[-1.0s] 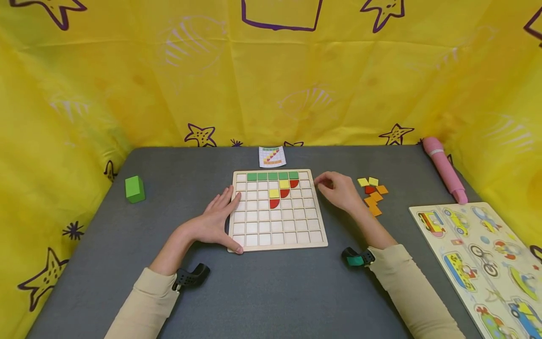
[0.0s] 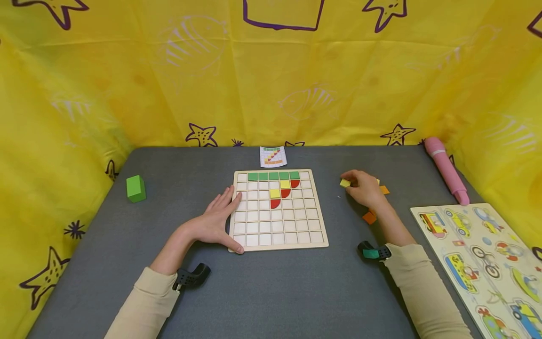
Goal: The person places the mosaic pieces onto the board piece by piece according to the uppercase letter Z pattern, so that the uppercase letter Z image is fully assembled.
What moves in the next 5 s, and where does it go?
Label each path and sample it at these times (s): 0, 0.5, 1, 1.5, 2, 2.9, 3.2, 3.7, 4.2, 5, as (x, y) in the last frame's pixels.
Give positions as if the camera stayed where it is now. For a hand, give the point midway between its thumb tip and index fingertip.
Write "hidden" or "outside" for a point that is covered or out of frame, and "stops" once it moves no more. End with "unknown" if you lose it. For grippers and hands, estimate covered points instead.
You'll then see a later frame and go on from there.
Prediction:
yellow square tile: (345, 183) (333, 184) (298, 192) (265, 203) stops
red quarter-circle tile: (371, 190) (371, 190) (371, 190) (371, 190) (371, 190) (371, 190) (369, 189) (365, 187) (349, 188) (310, 195)
right hand: (344, 182) (331, 184) (295, 193) (262, 206) (260, 206) (302, 190) (337, 185) (361, 187) (348, 188) (306, 196)

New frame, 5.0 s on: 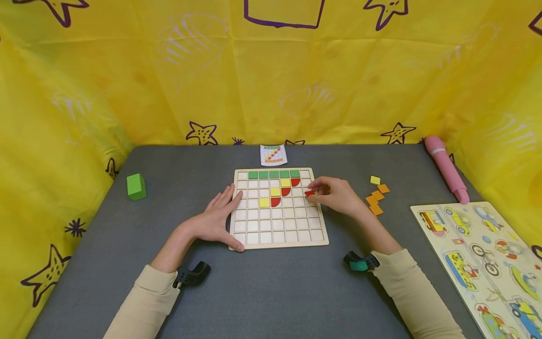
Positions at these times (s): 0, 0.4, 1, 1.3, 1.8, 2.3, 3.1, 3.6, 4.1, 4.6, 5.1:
red quarter-circle tile: (310, 193) (279, 207) (265, 213) stops
yellow square tile: (375, 180) (375, 180) (375, 180) (375, 180) (375, 180) (375, 180) (366, 177) (339, 182) (326, 184) (285, 196) (258, 212)
right hand: (307, 195) (276, 210) (260, 215) (262, 214) (261, 212) (299, 193) (362, 178) (339, 181) (325, 184) (285, 201) (257, 215)

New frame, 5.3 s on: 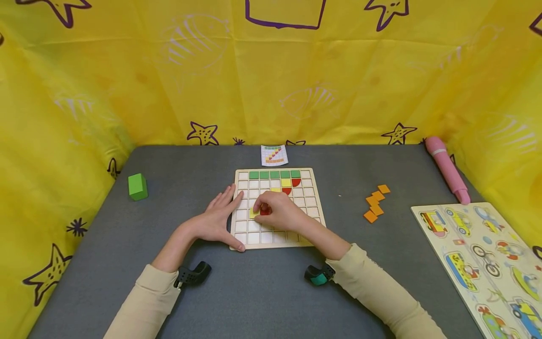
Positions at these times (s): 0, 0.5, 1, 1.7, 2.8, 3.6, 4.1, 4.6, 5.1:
orange square tile: (370, 217) (370, 217) (370, 217) hidden (340, 209) (269, 220) (254, 225) stops
right hand: (252, 217) (253, 214) (285, 203) (351, 207) (339, 211) (269, 224) (252, 229) (257, 225) (288, 215)

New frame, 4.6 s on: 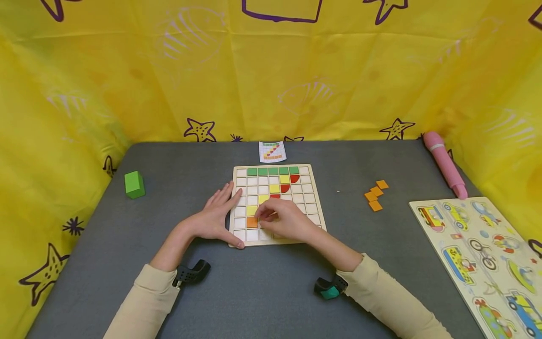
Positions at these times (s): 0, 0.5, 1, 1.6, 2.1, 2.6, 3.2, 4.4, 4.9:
orange square tile: (370, 196) (370, 196) (364, 194) (357, 193) (353, 192) (348, 192) (312, 201) (265, 221) (265, 221)
right hand: (255, 223) (286, 212) (340, 197) (354, 193) (350, 191) (347, 193) (308, 203) (266, 221) (292, 211)

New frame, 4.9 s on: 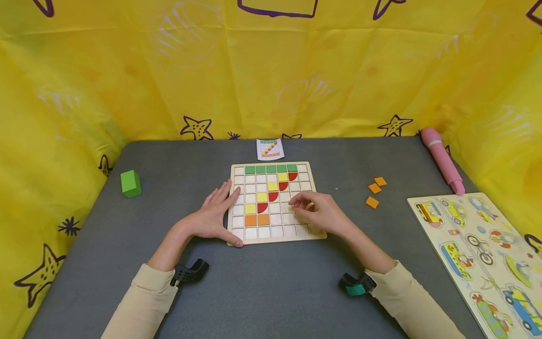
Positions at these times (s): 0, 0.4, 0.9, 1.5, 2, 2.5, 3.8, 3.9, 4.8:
orange square tile: (372, 202) (372, 201) (371, 200) (341, 198) (332, 198) (298, 208) (276, 218) stops
right hand: (291, 209) (337, 198) (365, 199) (340, 198) (331, 197) (295, 211) (292, 206) (300, 203) (366, 185)

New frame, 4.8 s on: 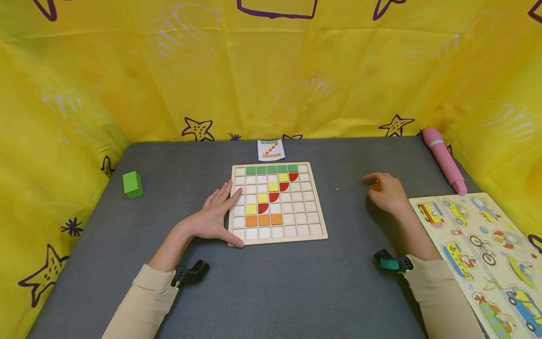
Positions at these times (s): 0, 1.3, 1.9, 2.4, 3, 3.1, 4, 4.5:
orange square tile: (374, 187) (341, 189) (304, 202) (289, 218) stops
right hand: (367, 185) (341, 189) (303, 205) (289, 220) (289, 217) (292, 213) (355, 178) (376, 175)

